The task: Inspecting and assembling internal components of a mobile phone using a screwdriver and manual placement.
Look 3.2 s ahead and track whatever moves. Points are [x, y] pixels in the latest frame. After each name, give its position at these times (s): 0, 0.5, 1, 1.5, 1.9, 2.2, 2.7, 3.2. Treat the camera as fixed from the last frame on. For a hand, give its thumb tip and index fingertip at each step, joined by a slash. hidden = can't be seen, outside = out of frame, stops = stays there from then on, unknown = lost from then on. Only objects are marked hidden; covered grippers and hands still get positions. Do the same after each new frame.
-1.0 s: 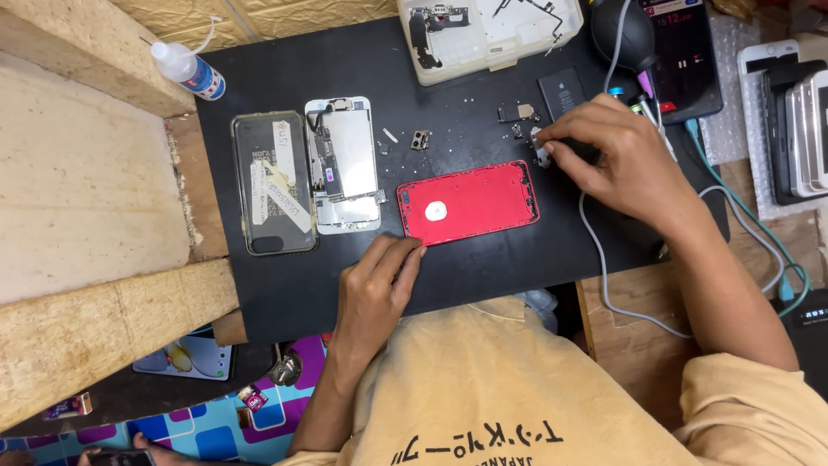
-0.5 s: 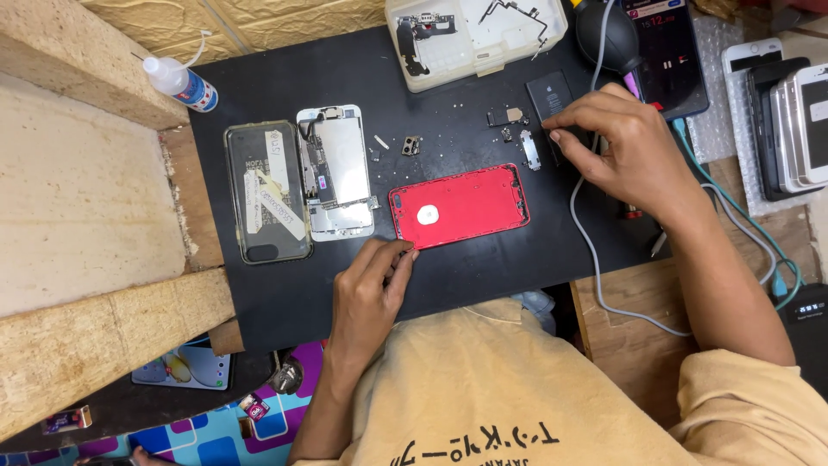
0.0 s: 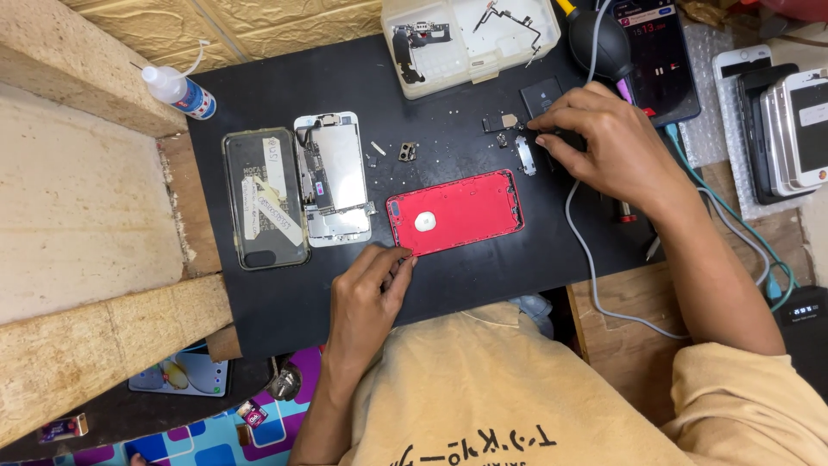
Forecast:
right hand: [540, 141]/[532, 125] [537, 147]/[527, 129] [532, 165]/[521, 132] [527, 129]/[518, 114] [525, 117]/[515, 102] [513, 125]/[507, 107] [463, 53]/[469, 53] [422, 30]/[422, 21]

